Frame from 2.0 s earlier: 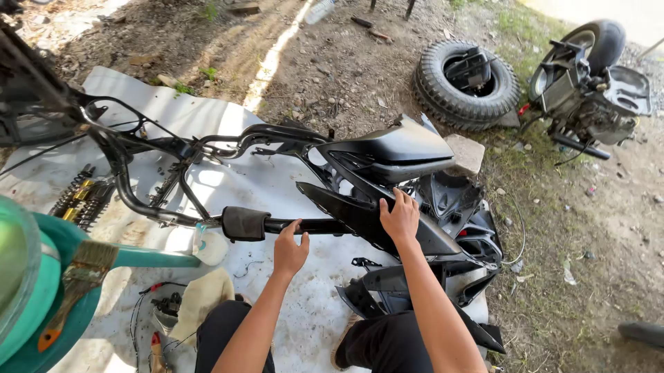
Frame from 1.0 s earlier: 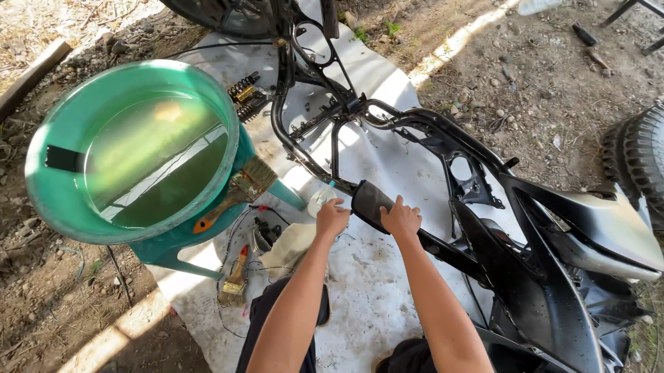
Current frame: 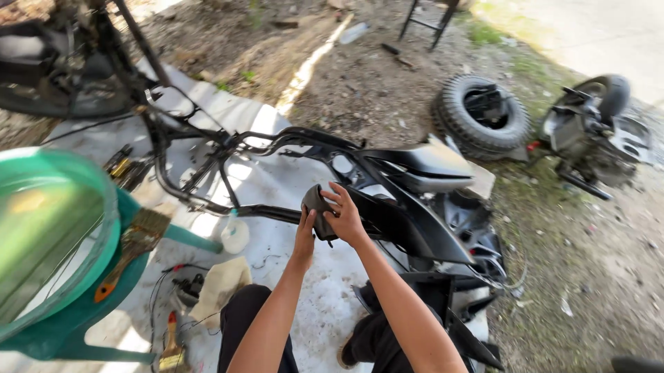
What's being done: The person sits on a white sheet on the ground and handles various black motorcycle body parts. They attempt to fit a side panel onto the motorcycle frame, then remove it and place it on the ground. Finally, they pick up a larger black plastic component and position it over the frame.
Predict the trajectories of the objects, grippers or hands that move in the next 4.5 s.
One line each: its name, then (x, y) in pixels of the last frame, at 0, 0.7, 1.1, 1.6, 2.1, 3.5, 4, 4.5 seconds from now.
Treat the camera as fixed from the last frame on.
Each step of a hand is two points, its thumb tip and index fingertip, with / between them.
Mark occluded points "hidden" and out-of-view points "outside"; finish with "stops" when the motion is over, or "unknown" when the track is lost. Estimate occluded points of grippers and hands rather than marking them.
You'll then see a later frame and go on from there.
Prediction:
dark grey cloth: (320, 210) (416, 237) (371, 168) (405, 154) (416, 155) (431, 156) (424, 162) (418, 169)
large black motorcycle side fairing: (405, 199) (405, 199) (422, 184) (429, 188) (432, 186) (428, 195) stops
left hand: (312, 211)/(305, 202) (398, 224)/(404, 222) (370, 172)/(365, 167) (405, 168)/(402, 149) (422, 175)/(415, 150) (431, 170)/(428, 152) (426, 178)/(421, 160) (421, 182)/(415, 166)
right hand: (326, 214)/(330, 183) (426, 236)/(434, 208) (430, 228)/(450, 196) (426, 222)/(444, 191) (422, 218)/(443, 190) (424, 277)/(429, 262) (426, 237)/(442, 219) (462, 176)/(484, 164)

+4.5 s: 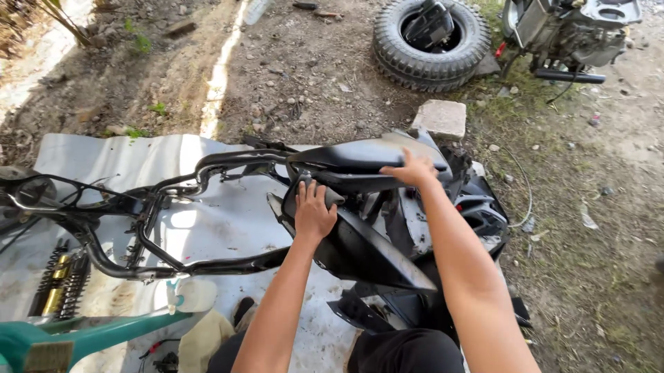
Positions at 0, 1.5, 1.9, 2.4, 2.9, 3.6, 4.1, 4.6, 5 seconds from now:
dark grey cloth: (314, 198) (330, 170) (409, 218) (374, 201) (376, 202) (342, 174) (351, 185) (314, 169) (306, 156)
large black motorcycle side fairing: (358, 202) (356, 186) (342, 192) (338, 199) (333, 199) (343, 198) (343, 197) (347, 189) (355, 186)
left hand: (332, 203)/(321, 186) (345, 174)/(338, 171) (415, 235)/(412, 212) (382, 215)/(373, 193) (397, 205)/(366, 191) (343, 173)/(329, 168) (355, 178)/(345, 180) (322, 176)/(315, 172) (308, 161)/(308, 160)
right hand: (382, 173)/(406, 145) (418, 183)/(423, 185) (411, 184)/(402, 194) (415, 195)/(407, 199) (417, 199)/(408, 204) (423, 199)/(417, 202) (421, 197)/(418, 200) (415, 189)/(414, 193) (417, 188)/(424, 195)

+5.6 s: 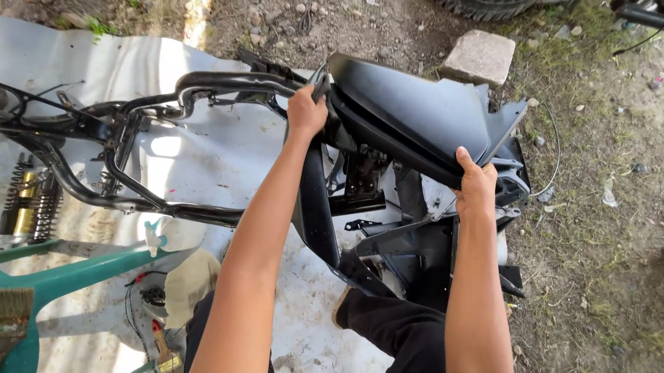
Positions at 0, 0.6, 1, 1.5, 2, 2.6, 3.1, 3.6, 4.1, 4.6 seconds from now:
dark grey cloth: (320, 91) (366, 118) (453, 162) (463, 163) (486, 132) (477, 60) (494, 139) (406, 131) (468, 178) (365, 133)
large black motorcycle side fairing: (384, 135) (391, 136) (384, 127) (396, 125) (406, 117) (411, 112) (394, 115) (387, 134) (374, 138) (387, 139)
left hand: (323, 95)/(317, 88) (364, 121)/(364, 114) (455, 172)/(459, 161) (474, 132)/(472, 128) (511, 120)/(506, 108) (504, 38)/(494, 41) (502, 142)/(510, 124) (404, 112)/(395, 100) (464, 188)/(479, 172) (369, 131)/(365, 121)
right hand: (460, 147)/(464, 147) (461, 145)/(469, 150) (499, 138)/(465, 140) (511, 143)/(474, 131) (505, 138)/(477, 126) (492, 138)/(473, 153) (514, 141)/(478, 121) (500, 139)/(475, 140) (502, 154)/(462, 150) (471, 162)/(478, 164)

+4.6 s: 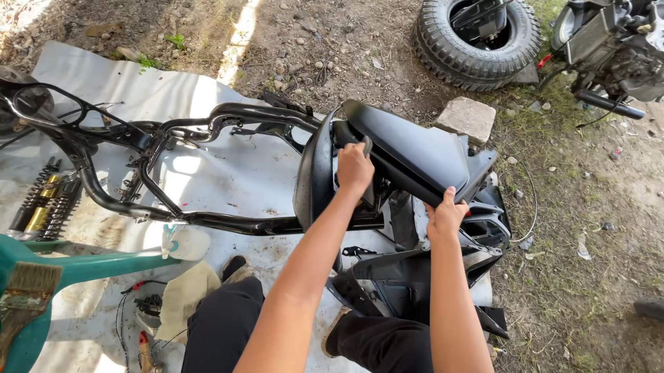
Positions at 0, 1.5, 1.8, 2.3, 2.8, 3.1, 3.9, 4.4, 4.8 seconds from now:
dark grey cloth: (364, 155) (289, 269) (269, 256) (271, 247) (272, 261) (265, 215) (279, 179) (278, 164) (274, 231)
large black motorcycle side fairing: (382, 166) (347, 187) (340, 187) (343, 176) (343, 183) (348, 179) (353, 173) (353, 174) (350, 180)
left hand: (368, 154)/(365, 146) (292, 269)/(297, 255) (257, 238)/(265, 233) (263, 228)/(263, 214) (303, 243)/(300, 229) (294, 199)/(288, 194) (305, 171)/(301, 152) (302, 154)/(297, 135) (290, 241)/(278, 219)
right hand: (452, 188)/(458, 192) (311, 228)/(309, 224) (304, 231)/(313, 220) (310, 227)/(310, 215) (332, 215)/(305, 221) (333, 213)/(303, 222) (306, 218)/(299, 235) (307, 219)/(304, 240) (318, 224)/(304, 232)

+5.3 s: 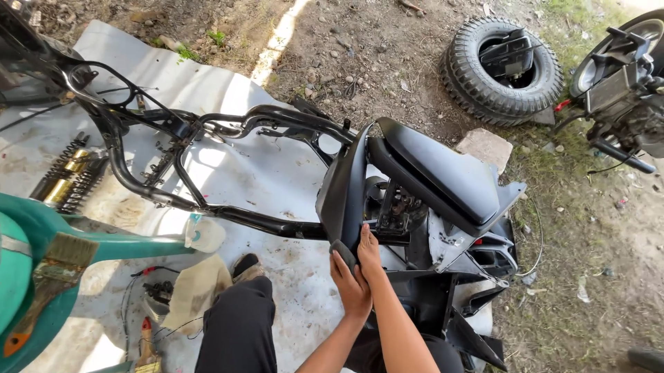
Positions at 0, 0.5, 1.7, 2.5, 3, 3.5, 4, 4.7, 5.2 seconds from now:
dark grey cloth: (343, 256) (333, 206) (371, 224) (375, 184) (371, 195) (374, 174) (381, 172) (364, 130) (376, 194)
large black motorcycle side fairing: (399, 186) (405, 188) (407, 201) (415, 208) (412, 209) (403, 203) (404, 195) stops
left hand: (357, 266)/(335, 252) (335, 194)/(328, 183) (376, 218)/(367, 195) (411, 171)/(408, 150) (399, 184)/(396, 162) (386, 160)/(374, 142) (400, 172)/(399, 149) (377, 112)/(366, 100) (398, 193)/(394, 166)
right hand: (366, 225)/(356, 240) (367, 222)/(357, 236) (422, 216)/(411, 217) (418, 214)/(407, 221) (415, 217)/(407, 220) (410, 212)/(430, 196) (408, 180)/(405, 186) (407, 187)/(407, 187) (405, 187)/(405, 187)

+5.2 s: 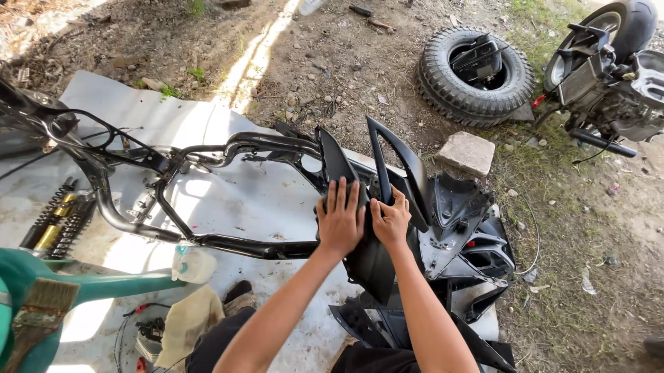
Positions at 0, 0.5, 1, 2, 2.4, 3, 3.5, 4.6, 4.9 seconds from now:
dark grey cloth: (340, 212) (320, 151) (339, 247) (343, 243) (318, 150) (325, 159) (342, 234) (364, 237) (368, 197)
left hand: (362, 209)/(354, 182) (326, 130)/(318, 120) (365, 246)/(359, 222) (356, 241)/(370, 234) (329, 136)/(327, 123) (339, 144)/(335, 132) (367, 242)/(371, 229) (389, 252)/(392, 248) (388, 197)/(388, 189)
right hand: (372, 201)/(373, 201) (371, 204)/(373, 206) (375, 201)/(373, 211) (370, 209)/(370, 211) (375, 209)/(369, 217) (372, 205)/(367, 215) (367, 201)/(361, 206) (418, 202)/(397, 193) (414, 196)/(391, 194)

